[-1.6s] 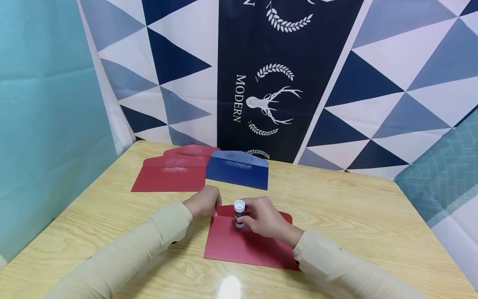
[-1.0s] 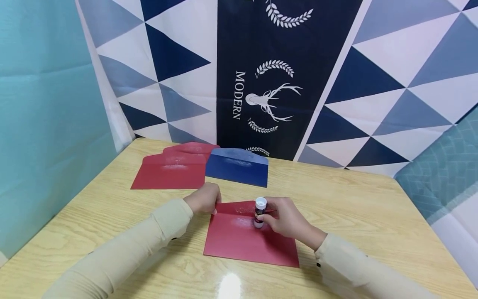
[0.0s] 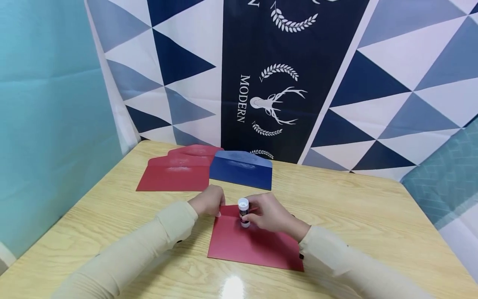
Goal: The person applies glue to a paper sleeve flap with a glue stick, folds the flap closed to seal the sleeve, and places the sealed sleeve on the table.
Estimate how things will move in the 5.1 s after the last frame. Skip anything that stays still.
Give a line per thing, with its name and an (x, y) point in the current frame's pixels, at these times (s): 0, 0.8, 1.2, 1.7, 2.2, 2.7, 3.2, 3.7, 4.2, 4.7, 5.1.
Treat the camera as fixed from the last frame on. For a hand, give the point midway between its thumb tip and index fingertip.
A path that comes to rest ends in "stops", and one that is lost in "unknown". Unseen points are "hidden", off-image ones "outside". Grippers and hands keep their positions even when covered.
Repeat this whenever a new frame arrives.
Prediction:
glue stick: (244, 213) (268, 217) (272, 216) (252, 211) (248, 215) (266, 218) (277, 218) (262, 208) (244, 216) (255, 216) (268, 217)
right hand: (249, 216) (273, 219) (277, 219) (258, 215) (254, 217) (271, 221) (283, 221) (267, 212) (249, 219) (260, 219) (273, 220)

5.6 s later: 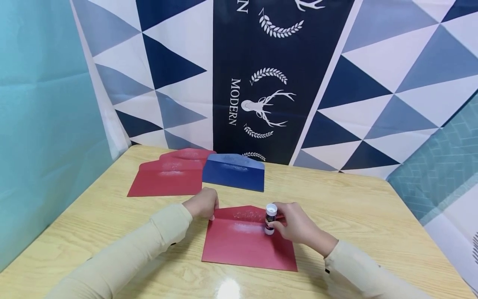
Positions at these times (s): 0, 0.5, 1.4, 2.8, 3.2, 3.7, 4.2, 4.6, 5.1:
glue stick: (270, 219) (277, 211) (299, 202) (297, 204) (294, 203) (296, 204) (301, 205) (302, 206) (298, 206)
left hand: (222, 217) (219, 212) (248, 200) (252, 226) (252, 227) (262, 225) (268, 226) (270, 228) (255, 224)
right hand: (276, 220) (282, 213) (303, 203) (301, 205) (298, 205) (301, 204) stops

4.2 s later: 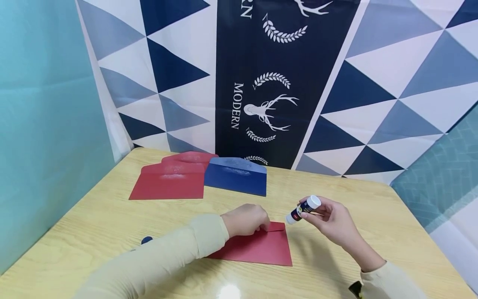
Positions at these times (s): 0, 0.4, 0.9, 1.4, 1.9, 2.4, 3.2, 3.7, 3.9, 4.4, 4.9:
glue stick: (303, 210) (305, 211) (301, 211) (302, 209) (301, 209) (302, 208) (306, 208) (310, 208) (313, 206) (315, 205) (318, 206)
red paper envelope: (247, 243) (247, 243) (246, 242) (244, 241) (245, 240) (244, 239) (244, 238) (246, 238) (248, 235) (274, 212) (311, 217)
left hand: (270, 230) (272, 233) (257, 228) (251, 224) (243, 225) (232, 223) (220, 226) (220, 227) (227, 216) (255, 196) (286, 201)
right hand: (307, 210) (309, 212) (306, 211) (306, 209) (305, 209) (306, 208) (310, 207) (314, 206) (318, 205) (321, 204) (324, 204)

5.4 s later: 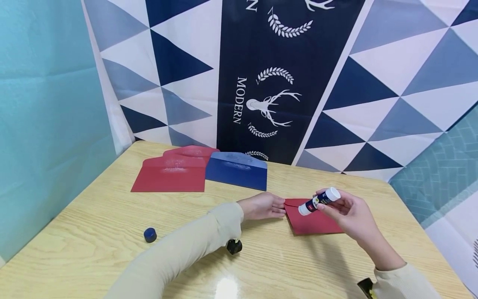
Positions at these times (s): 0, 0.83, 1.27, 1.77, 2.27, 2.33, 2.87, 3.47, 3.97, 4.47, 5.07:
red paper envelope: (170, 176) (170, 176) (170, 176) (170, 176) (170, 176) (170, 176) (174, 174) (178, 171) (191, 170) (228, 189) (250, 235)
left hand: (291, 202) (261, 194) (226, 177) (180, 163) (153, 161) (153, 161) (148, 167) (152, 161) (167, 159) (199, 170) (221, 206)

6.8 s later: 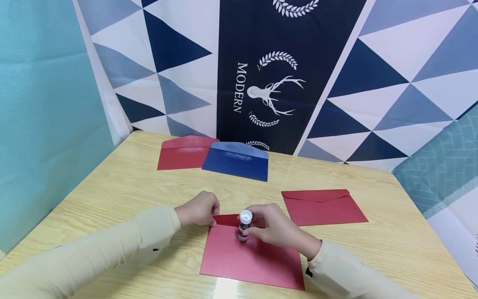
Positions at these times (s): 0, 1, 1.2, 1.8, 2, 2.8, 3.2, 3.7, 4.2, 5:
glue stick: (244, 226) (260, 227) (265, 229) (267, 219) (251, 221) (259, 227) (272, 228) (275, 221) (244, 224) (249, 222)
right hand: (250, 228) (264, 230) (270, 231) (269, 222) (255, 223) (263, 229) (276, 230) (278, 225) (250, 227) (254, 225)

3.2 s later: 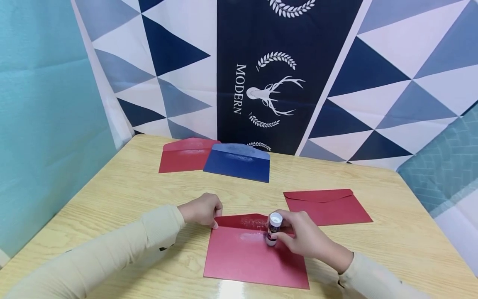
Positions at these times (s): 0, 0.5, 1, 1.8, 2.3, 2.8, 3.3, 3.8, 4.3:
glue stick: (273, 229) (276, 223) (245, 226) (250, 224) (263, 227) (274, 228) (276, 226) (264, 228) (247, 224)
right hand: (277, 231) (279, 226) (250, 228) (255, 226) (267, 230) (277, 230) (280, 229) (270, 231) (253, 226)

